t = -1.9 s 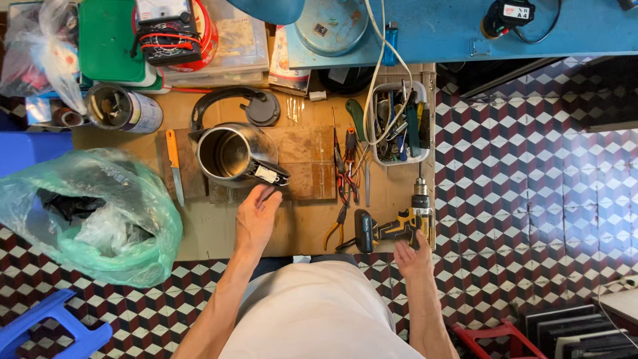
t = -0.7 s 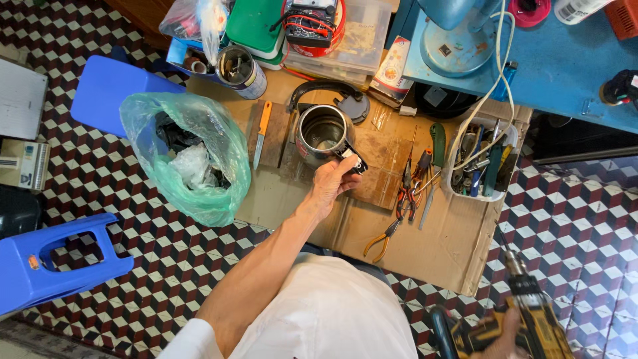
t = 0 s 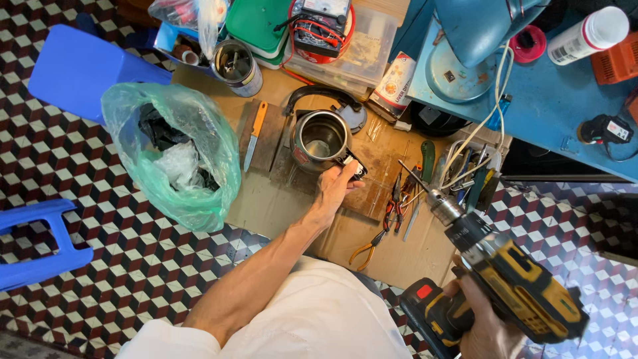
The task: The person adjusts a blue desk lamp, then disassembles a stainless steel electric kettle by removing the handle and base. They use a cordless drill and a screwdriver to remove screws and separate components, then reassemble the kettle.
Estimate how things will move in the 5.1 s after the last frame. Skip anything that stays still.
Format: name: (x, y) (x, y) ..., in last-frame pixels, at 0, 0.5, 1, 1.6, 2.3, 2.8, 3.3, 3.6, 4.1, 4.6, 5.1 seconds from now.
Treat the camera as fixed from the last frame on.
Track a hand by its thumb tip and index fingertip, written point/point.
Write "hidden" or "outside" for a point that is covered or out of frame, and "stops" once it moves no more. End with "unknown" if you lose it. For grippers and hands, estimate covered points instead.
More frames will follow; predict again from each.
yellow and black cordless drill: (493, 279) (452, 238) (447, 232) (446, 213) (447, 216) (449, 221) (471, 240) (493, 289) (461, 274) (438, 270) (449, 265)
left hand: (352, 164)/(359, 172) (355, 158)/(360, 167) (354, 158)/(361, 166) (355, 160)/(362, 170) (358, 180)/(353, 170) (364, 179)/(366, 164) (365, 177)/(366, 170) (363, 172)/(367, 169) (360, 171)/(363, 168) (361, 177)/(360, 172) (367, 176)/(365, 170)
right hand: (466, 275)/(474, 260) (428, 239)/(428, 222) (423, 232)/(422, 219) (421, 222)/(427, 209) (421, 226)/(425, 219) (422, 228)/(424, 217) (444, 248)/(443, 237) (470, 286)/(466, 278) (455, 266)/(446, 257) (416, 267)/(415, 280) (407, 222)/(404, 219)

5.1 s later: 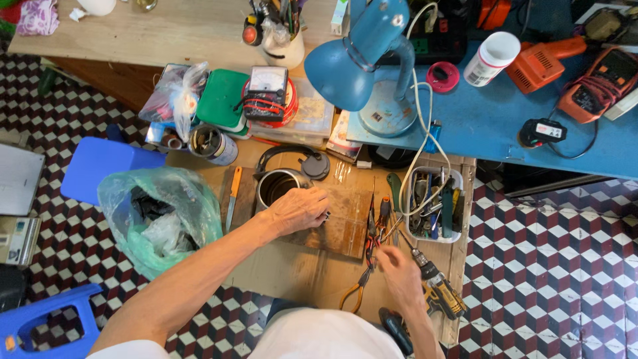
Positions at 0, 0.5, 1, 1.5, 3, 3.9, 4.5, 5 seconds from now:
stainless steel electric kettle: (281, 190) (281, 192) (282, 192) (283, 193) (284, 193) (286, 196) (283, 192) (302, 212)
white kettle switch with wires: hidden (315, 212) (316, 212) (318, 214) (315, 207) (381, 234) (385, 237) (394, 239)
left hand: (323, 215)/(319, 209) (308, 224)/(309, 203) (309, 221)/(312, 206) (312, 222)/(315, 208) (307, 223)/(301, 205) (325, 248)/(317, 231) (283, 186)/(292, 190) (272, 181)/(281, 186)
right hand: (380, 253)/(380, 251) (323, 219)/(325, 216) (324, 219)/(328, 216) (389, 191)/(392, 191) (319, 217)/(328, 204) (373, 231)/(372, 226) (387, 234)/(382, 227) (399, 233)/(392, 227)

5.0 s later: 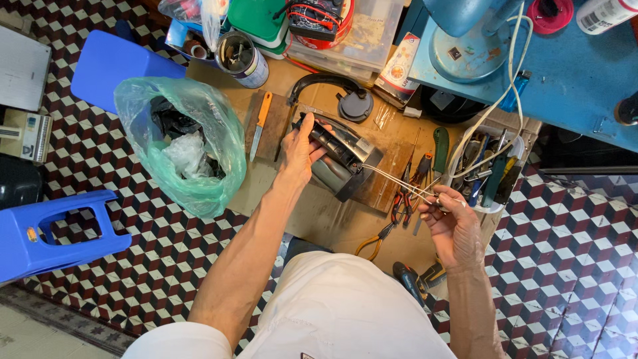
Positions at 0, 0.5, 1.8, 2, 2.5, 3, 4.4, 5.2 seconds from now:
stainless steel electric kettle: (335, 156) (335, 153) (333, 154) (332, 151) (344, 136) (359, 119) (365, 139) (338, 132)
purple-handled screwdriver: hidden hidden hidden hidden outside outside hidden (399, 214)
white kettle switch with wires: (439, 202) (433, 196) (362, 112) (349, 109) hidden hidden hidden (368, 146)
left hand: (310, 116)/(318, 122) (309, 113)/(317, 120) (340, 136)/(344, 137) (342, 130)/(341, 133) (343, 124)/(342, 124) (358, 108)/(351, 81) (365, 144)/(337, 104) (360, 139)/(353, 126)
right hand: (448, 198)/(439, 189) (445, 194)/(438, 187) (482, 217)/(466, 220) (463, 217)/(460, 209) (375, 150)/(395, 125) outside outside (417, 233)/(419, 222)

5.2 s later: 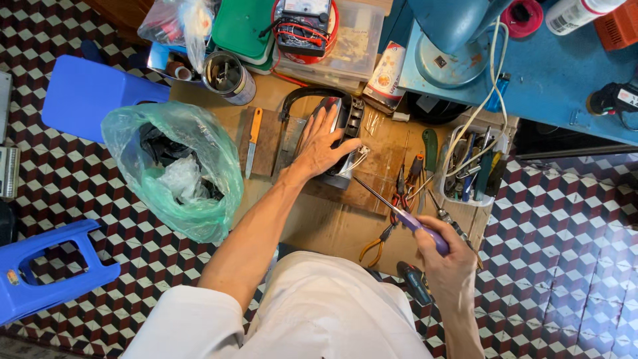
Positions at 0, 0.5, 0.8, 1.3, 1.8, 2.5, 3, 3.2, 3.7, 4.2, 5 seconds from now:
stainless steel electric kettle: (331, 140) (343, 145) (339, 143) (332, 140) (333, 140) (334, 139) (330, 140) (331, 140) (334, 137) (332, 140) (304, 172)
purple-handled screwdriver: (404, 216) (376, 197) (408, 192) (390, 185) (389, 185) (379, 172) (368, 171) (367, 171) (364, 172) (369, 183) (381, 175)
white kettle switch with wires: (363, 152) (379, 172) hidden hidden hidden hidden hidden hidden (362, 155) (375, 160) (342, 209)
left hand: (356, 146)/(346, 134) (345, 203)/(351, 144) (353, 195)/(345, 136) (349, 192)/(336, 132) (349, 193)/(337, 133) (345, 195)/(335, 135) (345, 197)/(333, 137) (345, 197)/(333, 137) (348, 184)/(336, 134) (387, 120)/(376, 132) (346, 173)/(340, 171)
right hand: (422, 233)/(421, 222) (389, 206)/(394, 196) (417, 201)/(424, 194) (404, 191)/(410, 185) (402, 191)/(407, 184) (396, 184)/(385, 168) (377, 183)/(379, 174) (373, 179)/(379, 176) (371, 176)/(376, 173) (371, 194)/(376, 188) (385, 188)/(387, 177)

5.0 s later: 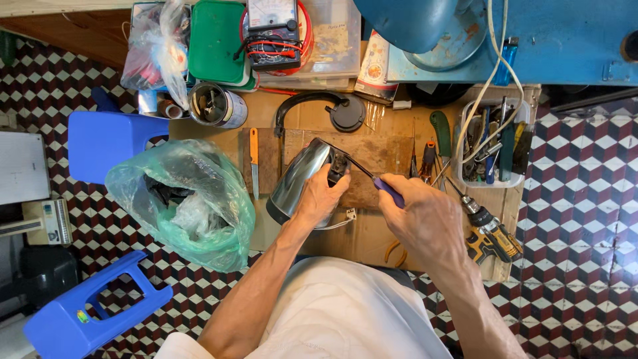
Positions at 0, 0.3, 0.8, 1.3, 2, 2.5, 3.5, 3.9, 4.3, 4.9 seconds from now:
stainless steel electric kettle: (304, 183) (307, 184) (311, 185) (311, 184) (307, 183) (307, 182) (304, 182) (308, 175) (312, 133) (334, 155)
purple-handled screwdriver: (377, 182) (376, 171) (377, 171) (369, 166) (354, 161) (378, 168) (416, 178) (405, 167) stops
white kettle switch with wires: (351, 214) (355, 195) (359, 206) (358, 205) (356, 204) (355, 205) (362, 201) (347, 163) (392, 147) (407, 184)
left hand: (348, 176)/(342, 174) (351, 173)/(344, 173) (353, 178)/(349, 175) (354, 178)/(348, 177) (356, 179)/(342, 182) (359, 179)/(346, 182) (339, 156)/(337, 167) (319, 149)/(330, 147) (334, 182)/(337, 173) (372, 205)/(356, 208)
right hand: (384, 194)/(385, 180) (376, 176)/(379, 174) (377, 177)/(378, 176) (375, 182)/(378, 176) (366, 179)/(367, 176) (364, 172)/(371, 173) (420, 185)/(424, 176) (365, 164)/(348, 182) (369, 170)/(368, 163) (393, 187)/(395, 183)

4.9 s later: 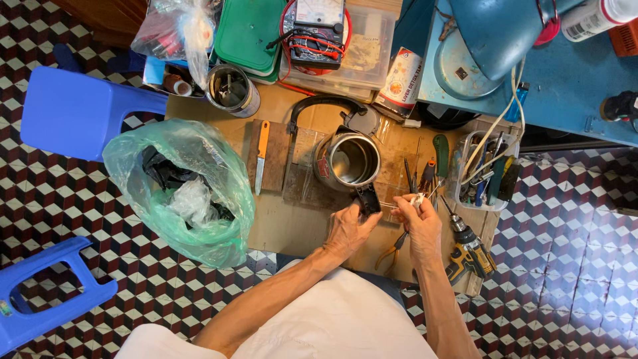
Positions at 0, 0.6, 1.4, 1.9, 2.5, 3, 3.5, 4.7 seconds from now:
stainless steel electric kettle: (347, 164) (342, 160) (360, 160) (372, 146) (368, 149) (363, 183) (357, 189) (359, 187)
white kettle switch with wires: (414, 200) (402, 198) (412, 214) (430, 197) (430, 195) (435, 199) (426, 196) (427, 182)
left hand: (379, 216)/(362, 218) (302, 180)/(300, 177) (343, 129)/(341, 130) (351, 114)/(350, 122) (336, 114)/(343, 129) (354, 142)/(359, 127) (344, 151)/(346, 137) (337, 149)/(339, 140)
right hand: (401, 202)/(401, 198) (388, 200)/(392, 199) (396, 205)/(409, 184) (409, 185)/(427, 165) (411, 182)/(425, 167) (420, 186)/(413, 187) (410, 185)/(403, 191) (410, 174)/(407, 184)

